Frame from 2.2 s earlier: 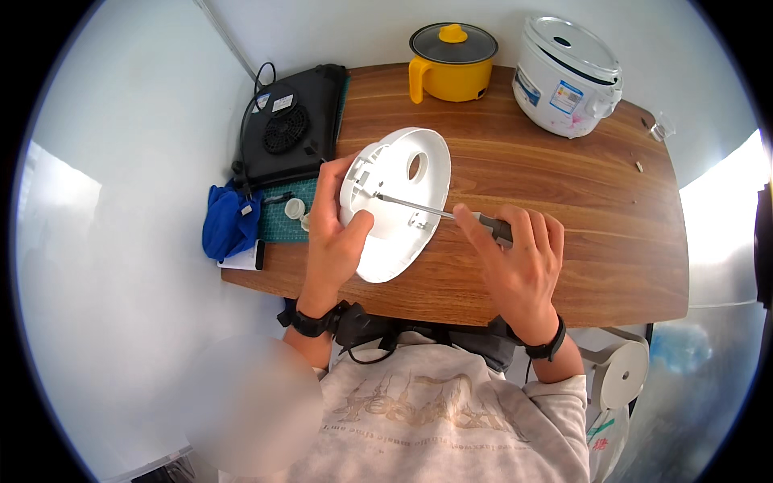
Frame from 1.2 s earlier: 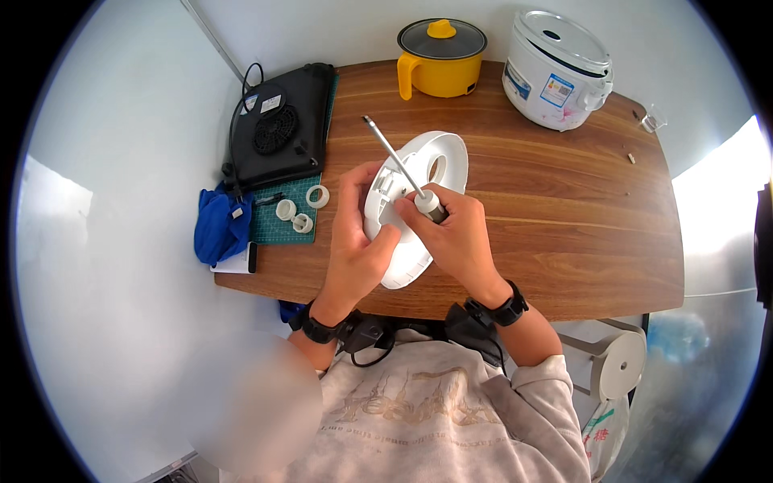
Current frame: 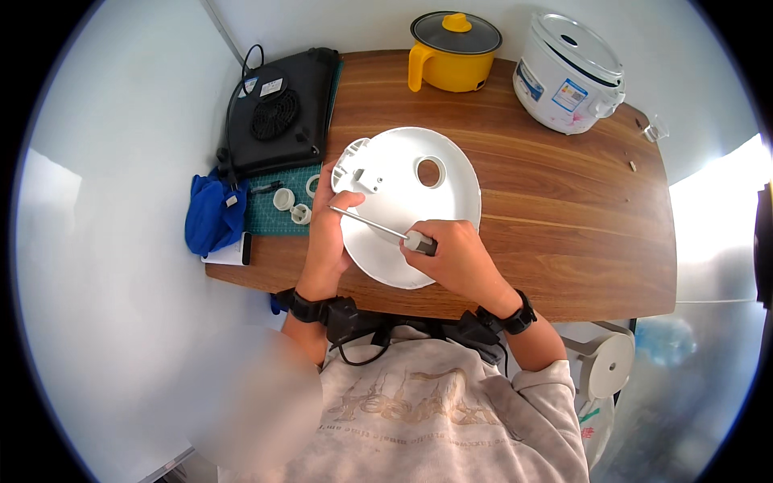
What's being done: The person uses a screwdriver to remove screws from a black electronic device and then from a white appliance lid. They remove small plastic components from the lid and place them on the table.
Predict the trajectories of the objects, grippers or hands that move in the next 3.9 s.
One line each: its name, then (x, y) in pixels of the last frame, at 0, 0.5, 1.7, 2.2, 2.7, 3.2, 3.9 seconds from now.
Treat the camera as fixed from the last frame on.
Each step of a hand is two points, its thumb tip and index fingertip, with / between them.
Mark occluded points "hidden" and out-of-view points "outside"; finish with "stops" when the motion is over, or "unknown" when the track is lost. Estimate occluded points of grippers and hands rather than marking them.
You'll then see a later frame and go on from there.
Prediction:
white round plastic appliance lid: (408, 206) (406, 215) (404, 220) (401, 221) (402, 205) (401, 199) (395, 193)
screwdriver with gray and white handle: (390, 231) (438, 209) (442, 220) (443, 224) (433, 239) (433, 240) (426, 249)
left hand: (357, 195)/(351, 157) (355, 198)/(364, 174) (357, 208)/(368, 171) (356, 212)/(365, 170) (363, 209)/(358, 161) (368, 211)/(358, 162) (372, 223)/(348, 164)
right hand: (410, 252)/(411, 241) (454, 236)/(454, 211) (460, 227)/(457, 225) (463, 243)/(469, 225) (444, 247)/(424, 236) (445, 246)/(424, 231) (437, 254)/(412, 238)

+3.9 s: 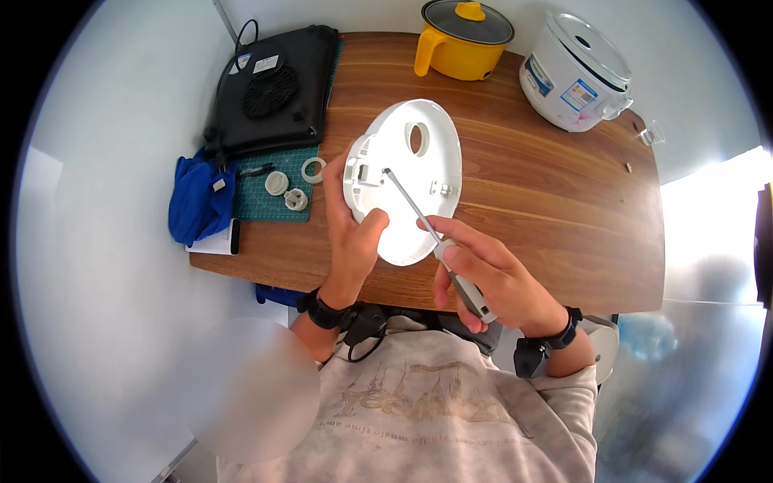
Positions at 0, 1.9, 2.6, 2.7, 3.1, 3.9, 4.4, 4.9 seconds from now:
white round plastic appliance lid: (405, 181) (393, 178) (397, 219) (396, 220) (399, 221) (400, 231) (399, 243) (406, 235)
screwdriver with gray and white handle: (440, 243) (422, 180) (466, 190) (464, 189) (462, 186) (457, 199) (466, 236) (466, 234)
left hand: (379, 213)/(354, 148) (357, 204)/(333, 145) (310, 214)/(330, 236) (317, 222)/(330, 249) (313, 180)/(323, 187) (362, 183)/(360, 172) (354, 194)/(360, 183) (355, 197)/(362, 168)
right hand: (453, 249)/(423, 230) (466, 207)/(436, 171) (470, 211)/(472, 200) (468, 211)/(471, 200) (465, 206)/(468, 190) (463, 218)/(462, 199) (477, 254)/(473, 238) (480, 252)/(472, 240)

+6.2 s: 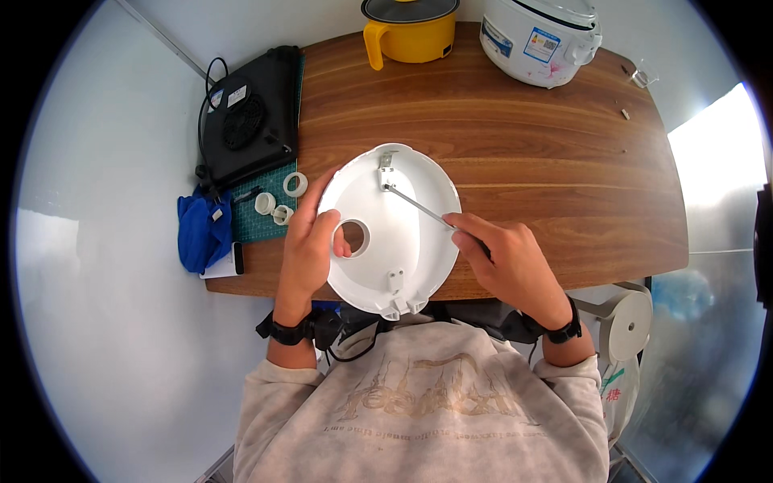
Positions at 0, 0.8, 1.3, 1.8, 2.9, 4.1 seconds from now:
white round plastic appliance lid: (389, 228) (390, 224) (392, 213) (411, 211) (423, 165) (410, 158)
screwdriver with gray and white handle: (442, 221) (445, 184) (459, 174) (459, 196) (448, 181) (427, 184)
left hand: (332, 214)/(339, 174) (339, 218)/(343, 165) (338, 210)/(330, 171) (337, 208)/(343, 196) (374, 145)/(387, 121) (377, 167)/(375, 125)
right hand: (459, 238)/(453, 226) (485, 204)/(465, 182) (471, 195)/(464, 176) (471, 214)/(463, 200) (466, 201)/(458, 184) (450, 213)/(442, 189)

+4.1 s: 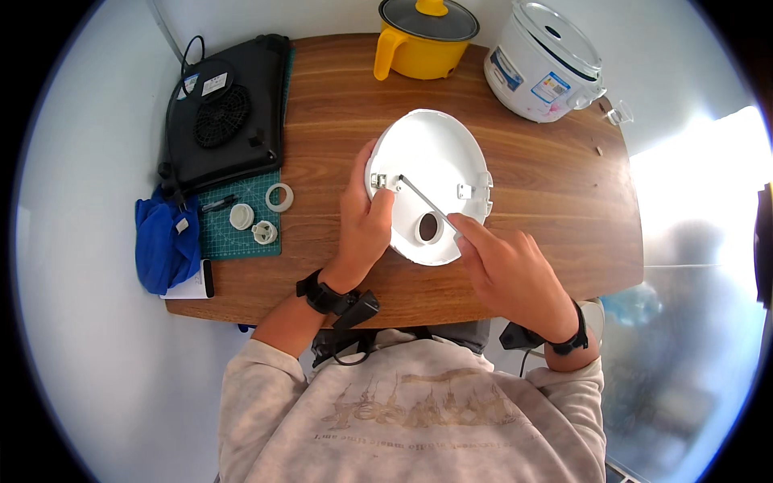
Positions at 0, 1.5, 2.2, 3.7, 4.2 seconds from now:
white round plastic appliance lid: (429, 187) (426, 184) (353, 183) (430, 151) (430, 151)
screwdriver with gray and white handle: (444, 216) (506, 192) (506, 219) (520, 228) (521, 231)
left hand: (385, 190)/(383, 143) (371, 180)/(375, 138) (292, 195)/(281, 165) (448, 93)/(443, 77) (563, 55)/(561, 48)
right hand: (466, 248)/(458, 223) (514, 220)/(513, 193) (511, 241)/(511, 221) (522, 250)/(527, 233) (521, 253)/(526, 235)

